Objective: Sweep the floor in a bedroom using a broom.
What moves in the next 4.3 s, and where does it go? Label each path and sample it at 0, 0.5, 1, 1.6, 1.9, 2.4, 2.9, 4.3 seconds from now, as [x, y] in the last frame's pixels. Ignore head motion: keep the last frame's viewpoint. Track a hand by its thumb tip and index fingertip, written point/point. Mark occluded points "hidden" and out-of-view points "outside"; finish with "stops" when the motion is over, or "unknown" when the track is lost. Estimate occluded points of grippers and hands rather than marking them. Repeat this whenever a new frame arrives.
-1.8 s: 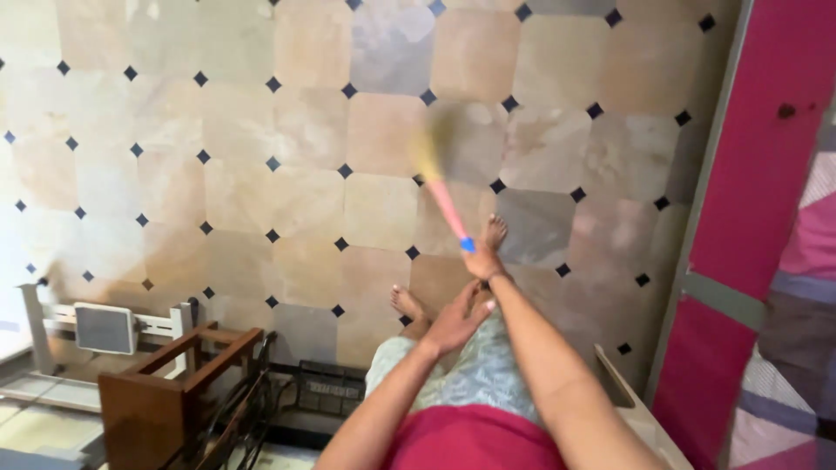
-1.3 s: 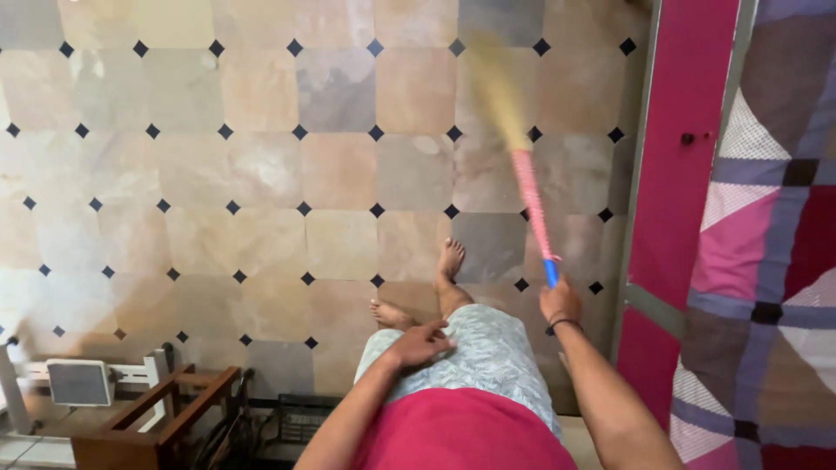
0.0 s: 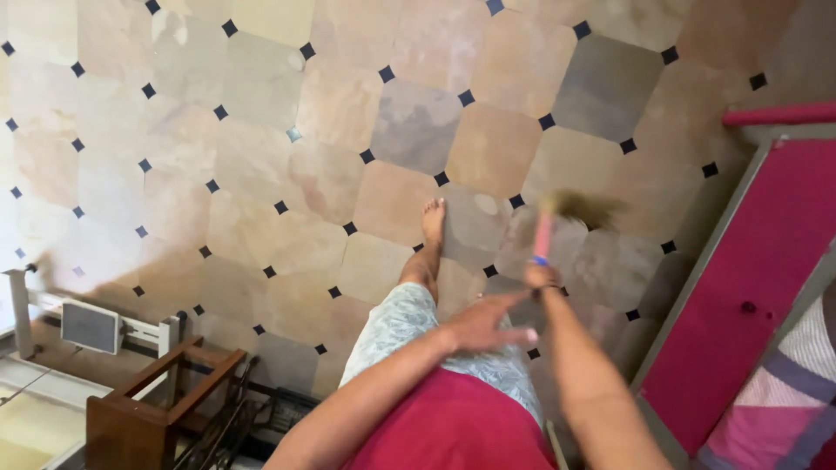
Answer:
grass broom with pink and blue handle: [546, 219] [396, 53] [631, 137] outside [737, 30] outside outside outside
left hand: [526, 333]/[526, 293] [393, 157]/[386, 159] [413, 187]/[398, 183] [627, 71]/[610, 73] [529, 114]/[514, 112] outside/[538, 1] [538, 34]/[521, 44] outside
right hand: [528, 261]/[529, 269] [472, 173]/[486, 168] [613, 167]/[608, 178] [652, 55]/[654, 54] [706, 88]/[707, 97] outside outside outside

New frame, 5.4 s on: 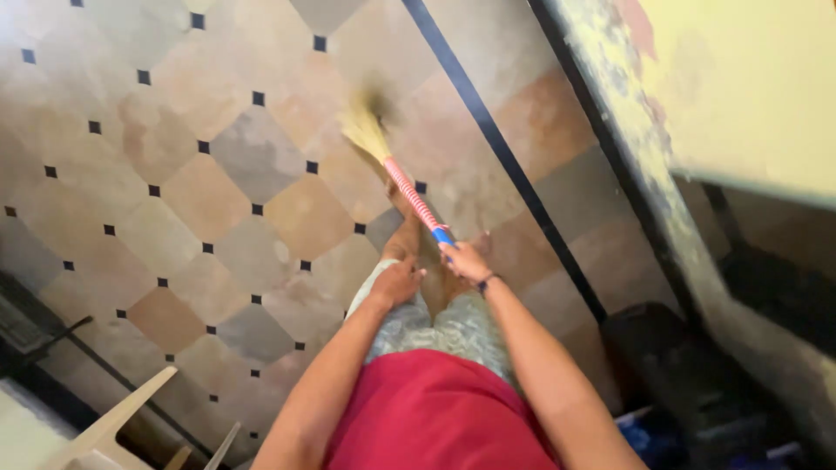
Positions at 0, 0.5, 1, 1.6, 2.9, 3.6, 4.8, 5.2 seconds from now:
grass broom with pink and blue handle: [393, 170] [464, 154] outside outside [324, 190] [321, 173] [253, 128] [311, 157]
left hand: [422, 270]/[416, 262] [341, 185]/[335, 180] [332, 197]/[323, 194] [416, 139]/[407, 146] [484, 268]/[472, 251] [572, 333]/[562, 332] [453, 250]/[448, 250] [468, 270]/[464, 268]
right hand: [444, 246]/[446, 258] [468, 184]/[465, 190] [465, 61]/[479, 79] outside [458, 166]/[464, 160] [437, 223]/[444, 211] [360, 103]/[363, 94] [407, 121]/[424, 110]

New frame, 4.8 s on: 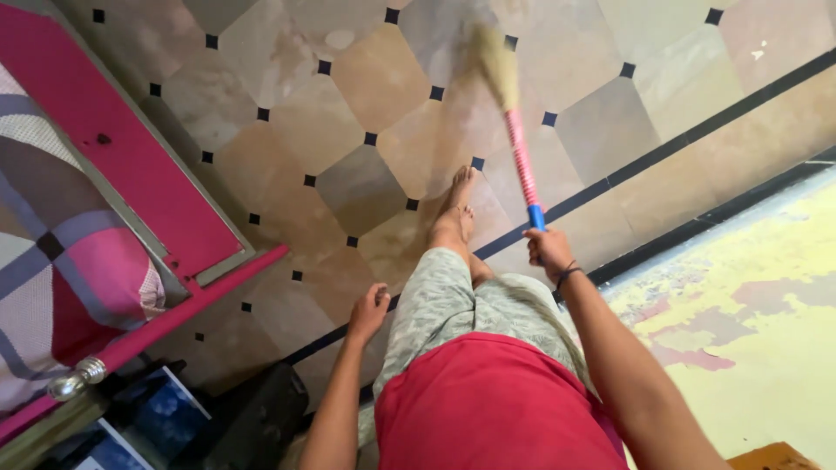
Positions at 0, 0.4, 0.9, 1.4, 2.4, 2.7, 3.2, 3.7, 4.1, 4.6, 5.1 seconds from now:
grass broom with pink and blue handle: [513, 121] [477, 165] [474, 189] [235, 200] [231, 103] outside outside outside outside outside [322, 151]
left hand: [388, 294]/[385, 285] [368, 304]/[366, 296] [267, 265]/[268, 256] [228, 283]/[229, 275] [188, 110]/[195, 108] [189, 24]/[198, 25] outside outside outside outside [240, 128]/[253, 132]
right hand: [525, 231]/[532, 235] [505, 266]/[513, 280] [463, 245]/[461, 255] [310, 261]/[316, 268] [271, 127]/[276, 140] outside/[290, 11] outside [280, 33]/[285, 47] [250, 57]/[258, 70] [262, 141]/[267, 148] [261, 131]/[251, 115]

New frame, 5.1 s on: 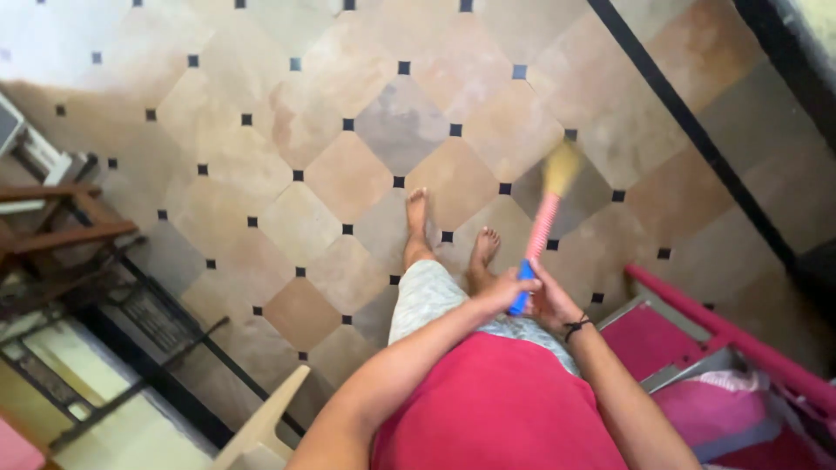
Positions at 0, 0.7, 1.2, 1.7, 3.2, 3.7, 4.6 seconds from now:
grass broom with pink and blue handle: [547, 209] [482, 215] [578, 250] [486, 119] [780, 269] [755, 36] outside
left hand: [537, 283]/[534, 276] [480, 314]/[497, 306] [499, 365]/[524, 353] [521, 352]/[557, 325] [556, 150]/[541, 139] [754, 66]/[742, 51] [807, 41]/[774, 35]
right hand: [537, 265]/[521, 276] [470, 252]/[470, 255] [512, 301]/[514, 306] [488, 208]/[487, 209] [764, 268]/[740, 283] [778, 148]/[774, 143] [826, 73]/[818, 81]

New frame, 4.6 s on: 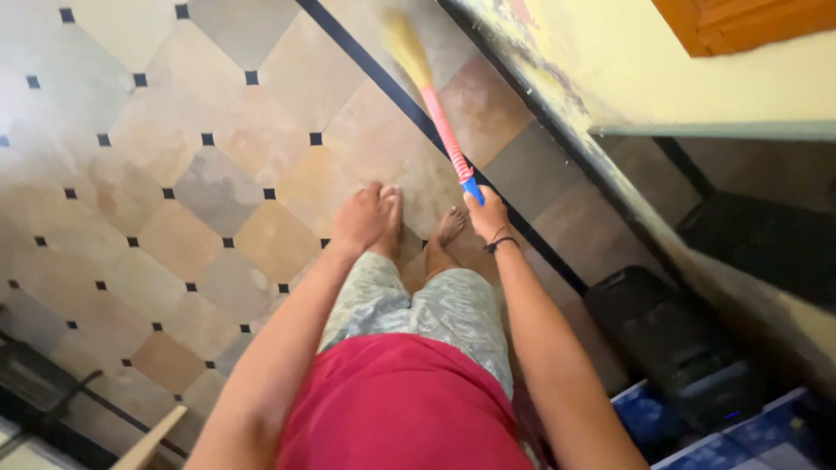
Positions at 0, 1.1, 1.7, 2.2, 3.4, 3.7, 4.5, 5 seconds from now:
grass broom with pink and blue handle: [430, 98] outside outside outside outside [175, 73] [146, 42] outside
left hand: [393, 202]/[381, 189] [207, 125]/[196, 119] [206, 137]/[200, 136] [222, 105]/[224, 112] [131, 169]/[134, 172] [139, 184]/[141, 187] [106, 163]/[110, 165] [118, 110]/[114, 113]
right hand: [469, 197]/[474, 198] [348, 53]/[360, 62] [265, 14]/[280, 22] [284, 1]/[292, 19] outside/[172, 21] [187, 97]/[191, 107] [180, 78]/[187, 89] outside/[125, 9]

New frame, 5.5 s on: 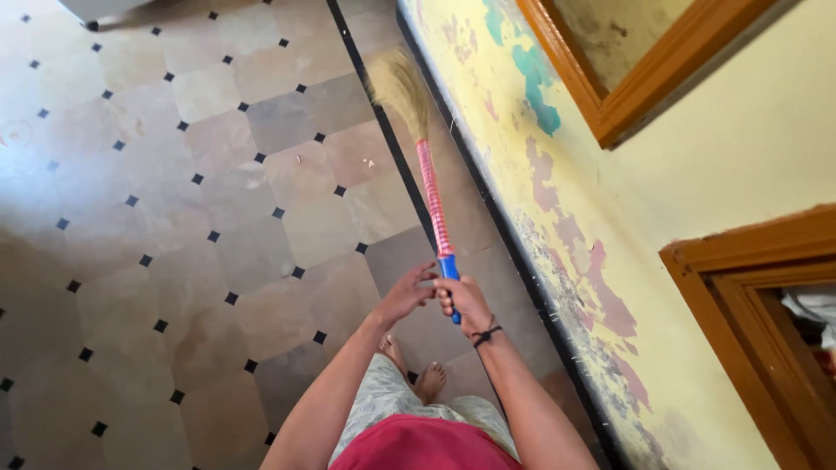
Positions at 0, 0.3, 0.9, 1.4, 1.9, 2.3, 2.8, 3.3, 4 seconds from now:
grass broom with pink and blue handle: [423, 153] [550, 98] [518, 47] [495, 11] outside outside [359, 178] [438, 303] [418, 194]
left hand: [431, 288]/[432, 266] [409, 285]/[421, 269] [302, 230]/[314, 220] [329, 192]/[344, 183] [343, 234]/[353, 227] [346, 204]/[355, 199] [318, 287]/[326, 282] [287, 384]/[283, 379] [353, 334]/[348, 329]
right hand: [437, 279]/[441, 288] [444, 229]/[439, 248] [461, 89]/[454, 106] [426, 98]/[415, 119] [431, 108]/[422, 127] [460, 63]/[457, 83] [378, 256]/[376, 273] [431, 322]/[429, 331] [449, 269]/[457, 281]

